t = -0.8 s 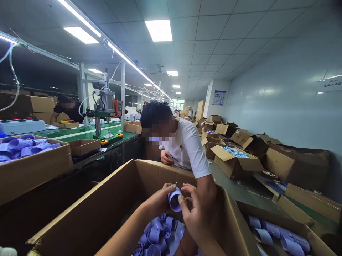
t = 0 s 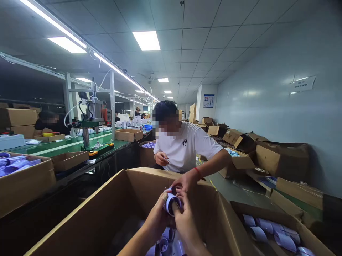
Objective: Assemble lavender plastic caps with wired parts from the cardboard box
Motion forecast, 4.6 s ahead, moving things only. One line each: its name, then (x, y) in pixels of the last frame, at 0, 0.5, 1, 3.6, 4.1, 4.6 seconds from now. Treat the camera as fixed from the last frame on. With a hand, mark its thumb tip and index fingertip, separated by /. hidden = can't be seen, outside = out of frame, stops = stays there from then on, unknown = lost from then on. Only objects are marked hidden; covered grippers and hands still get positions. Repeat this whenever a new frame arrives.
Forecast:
lavender plastic cap: (173, 204) (169, 202) (168, 203) hidden hidden (160, 225)
right hand: (174, 199)/(173, 192) (177, 206)/(167, 197) (174, 206)/(167, 203) unknown

